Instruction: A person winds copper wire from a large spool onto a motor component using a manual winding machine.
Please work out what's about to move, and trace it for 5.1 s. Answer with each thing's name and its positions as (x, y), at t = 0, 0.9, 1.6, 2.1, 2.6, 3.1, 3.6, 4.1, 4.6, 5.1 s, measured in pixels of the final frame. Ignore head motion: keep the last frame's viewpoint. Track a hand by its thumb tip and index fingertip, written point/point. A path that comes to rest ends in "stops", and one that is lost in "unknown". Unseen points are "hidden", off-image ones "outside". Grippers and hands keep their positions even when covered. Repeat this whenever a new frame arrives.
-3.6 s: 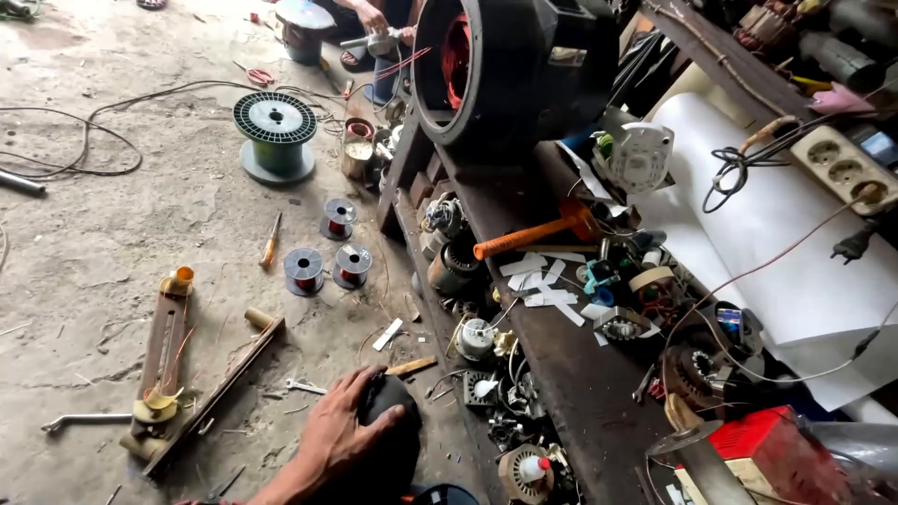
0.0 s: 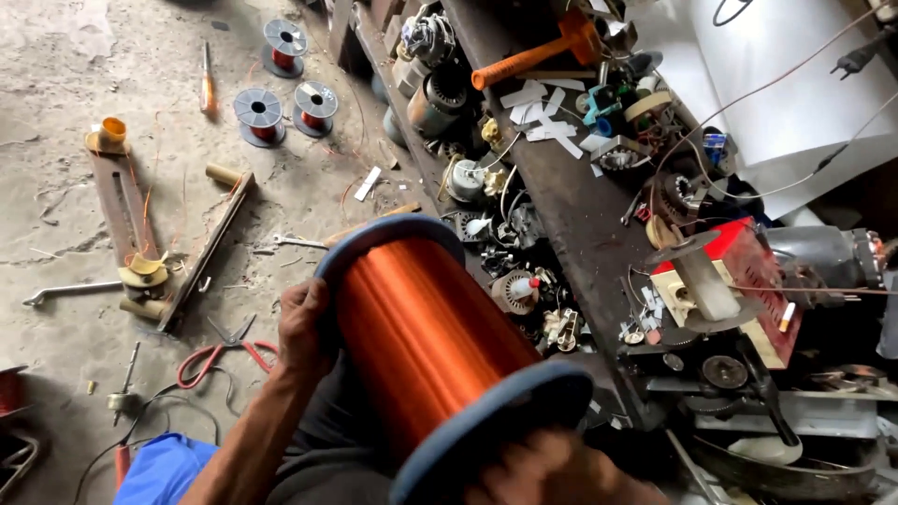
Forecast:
large spool of copper wire: (438, 351) (428, 184) (431, 189) (434, 200) (459, 209) (479, 308) (443, 335) (444, 355) (431, 351) (454, 349)
left hand: (322, 280)/(318, 313) (392, 224)/(364, 145) (337, 157)/(359, 166) (391, 226)/(397, 210) (436, 283)/(436, 278) (466, 371)/(442, 373) (393, 379)/(395, 377) (401, 389)/(405, 386) (405, 383)/(408, 385) (444, 363)/(439, 365)
right hand: (459, 457)/(471, 473) (438, 80)/(459, 126) (461, 91)/(479, 148) (449, 107)/(477, 146) (510, 116)/(518, 177) (547, 283)/(565, 331) (457, 309)/(468, 343) (456, 328)/(461, 353) (435, 334)/(444, 353) (475, 334)/(467, 325)

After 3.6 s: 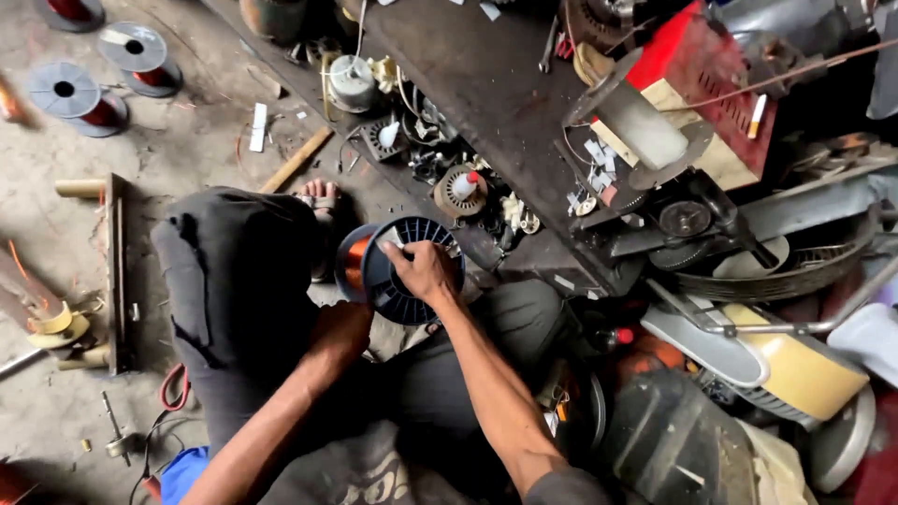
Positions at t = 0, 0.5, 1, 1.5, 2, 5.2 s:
large spool of copper wire: (396, 268) (420, 275) (407, 274) (426, 271) (409, 269) (409, 269)
left hand: (360, 333)/(362, 330) (373, 338)/(378, 331) (373, 331)/(379, 330) (402, 300)/(399, 303) (415, 221)/(418, 218) (451, 269)/(451, 250)
right hand: (388, 244)/(415, 274) (411, 253)/(427, 274) (393, 266)/(410, 282) (423, 259)/(413, 251) (481, 264)/(477, 256) (482, 252)/(478, 243)

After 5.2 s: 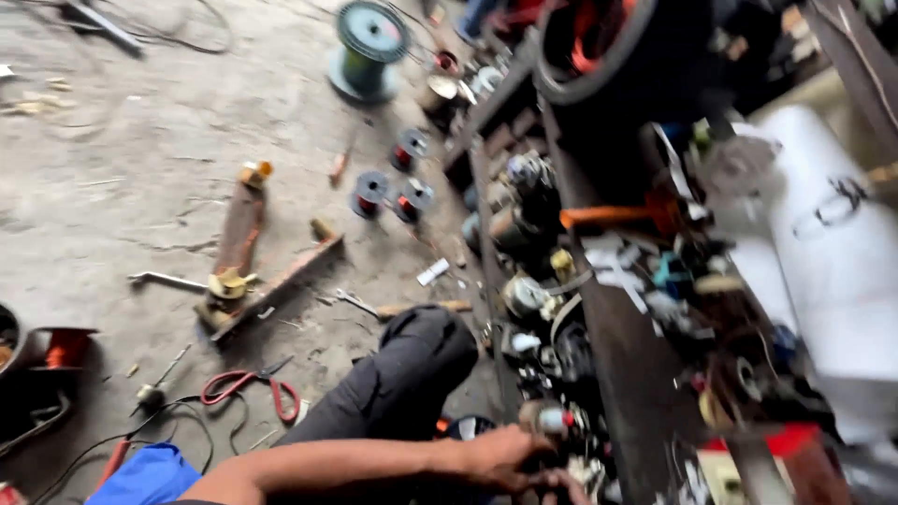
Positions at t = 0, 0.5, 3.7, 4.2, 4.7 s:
white winding bobbin with metal end plates: (751, 470) (751, 470) hidden hidden outside
left hand: (550, 477)/(552, 462) (708, 431)/(710, 430) (752, 435)/(727, 427) (753, 424)/(757, 425) (740, 426)/(751, 431)
right hand: (556, 488)/(557, 478) (748, 491)/(748, 489) unknown

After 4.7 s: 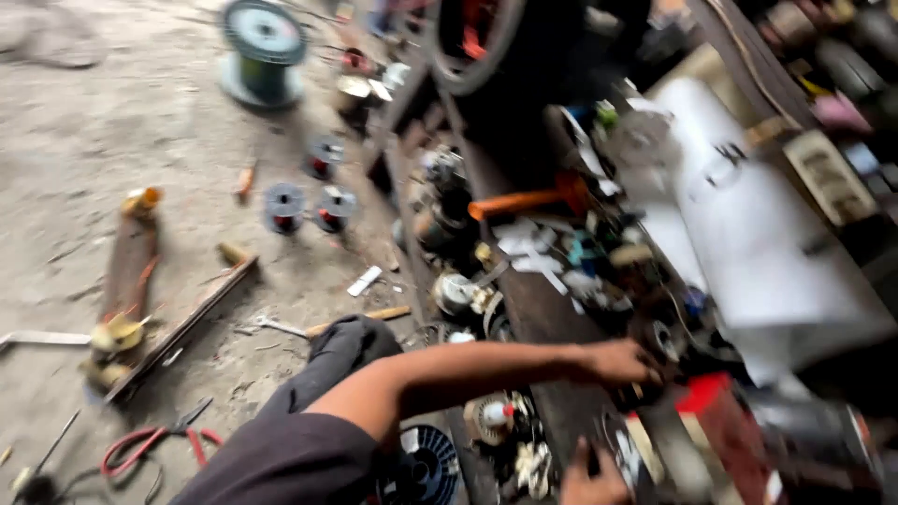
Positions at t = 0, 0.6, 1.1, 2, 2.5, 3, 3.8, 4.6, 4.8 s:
left hand: (659, 379)/(671, 382) (681, 394)/(667, 393) (652, 376)/(629, 418) (487, 394)/(487, 391) (412, 374)/(409, 373) (406, 373)/(401, 366) (627, 417)/(636, 404) (627, 409)/(643, 403) (623, 418)/(635, 406)
right hand: (584, 444)/(590, 445) (583, 452)/(586, 448) (579, 454)/(581, 448) (550, 458)/(553, 457) unknown

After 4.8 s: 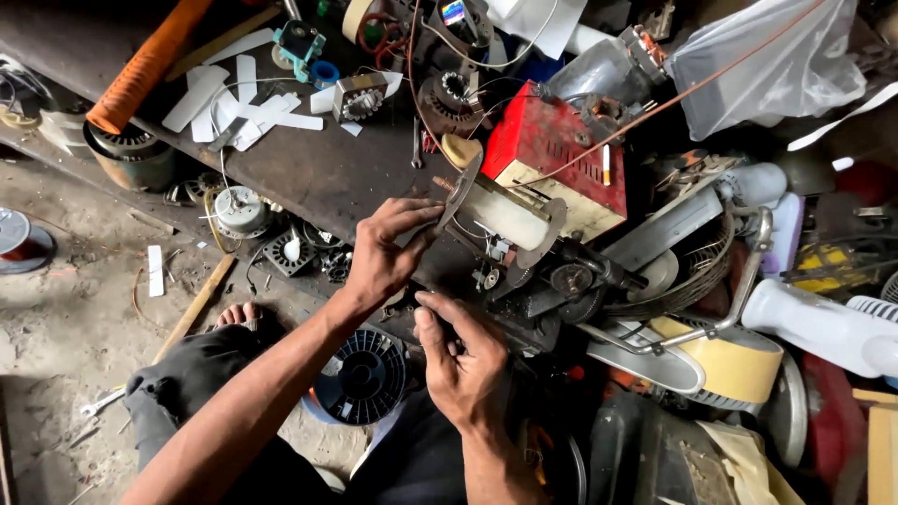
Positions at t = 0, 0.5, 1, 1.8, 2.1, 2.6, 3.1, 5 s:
white winding bobbin with metal end plates: (505, 213) (502, 216) (500, 214) (509, 212) (509, 213) (508, 215) (495, 229) (494, 243)
left hand: (441, 231)/(443, 210) (437, 254)/(438, 230) (442, 261)/(450, 239) (444, 264)/(452, 250) (444, 262)/(451, 250) (441, 264)/(452, 252) (431, 271)/(443, 256) (443, 288)/(449, 271)
right hand: (424, 313)/(417, 296) (415, 330)/(409, 318) (411, 339)/(407, 328) (401, 246)/(405, 216) (412, 255)/(415, 238) (424, 269)/(422, 281) (456, 271)/(456, 272) unknown

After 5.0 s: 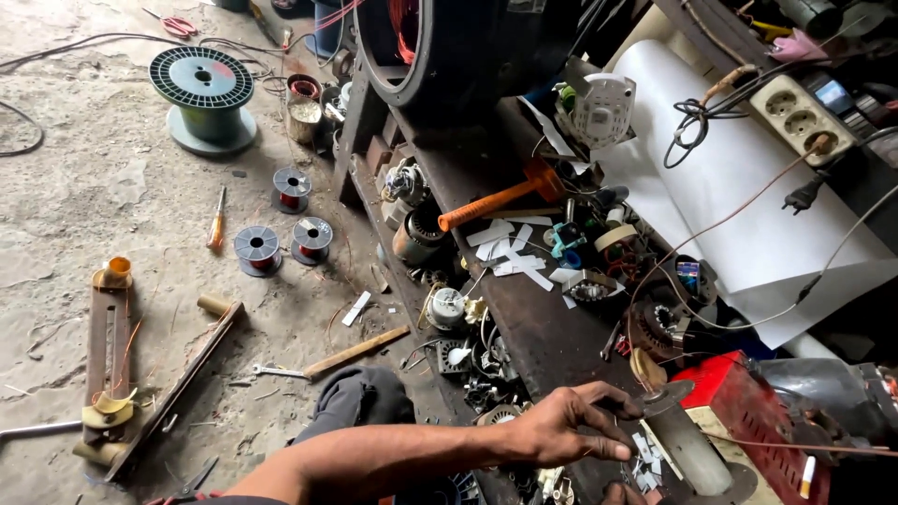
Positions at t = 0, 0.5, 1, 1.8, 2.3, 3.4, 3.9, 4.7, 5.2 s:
white winding bobbin with metal end plates: (690, 449) (691, 441) (688, 435) (717, 438) (709, 440) (705, 439) (705, 439) (704, 442) (698, 438)
left hand: (624, 456)/(630, 448) (619, 456)/(629, 452) (616, 443)/(622, 439) (648, 473)/(658, 463) (648, 473)/(659, 461) (620, 466)/(631, 455) (624, 468)/(631, 460) (621, 464)/(630, 459) (617, 462)/(626, 456)

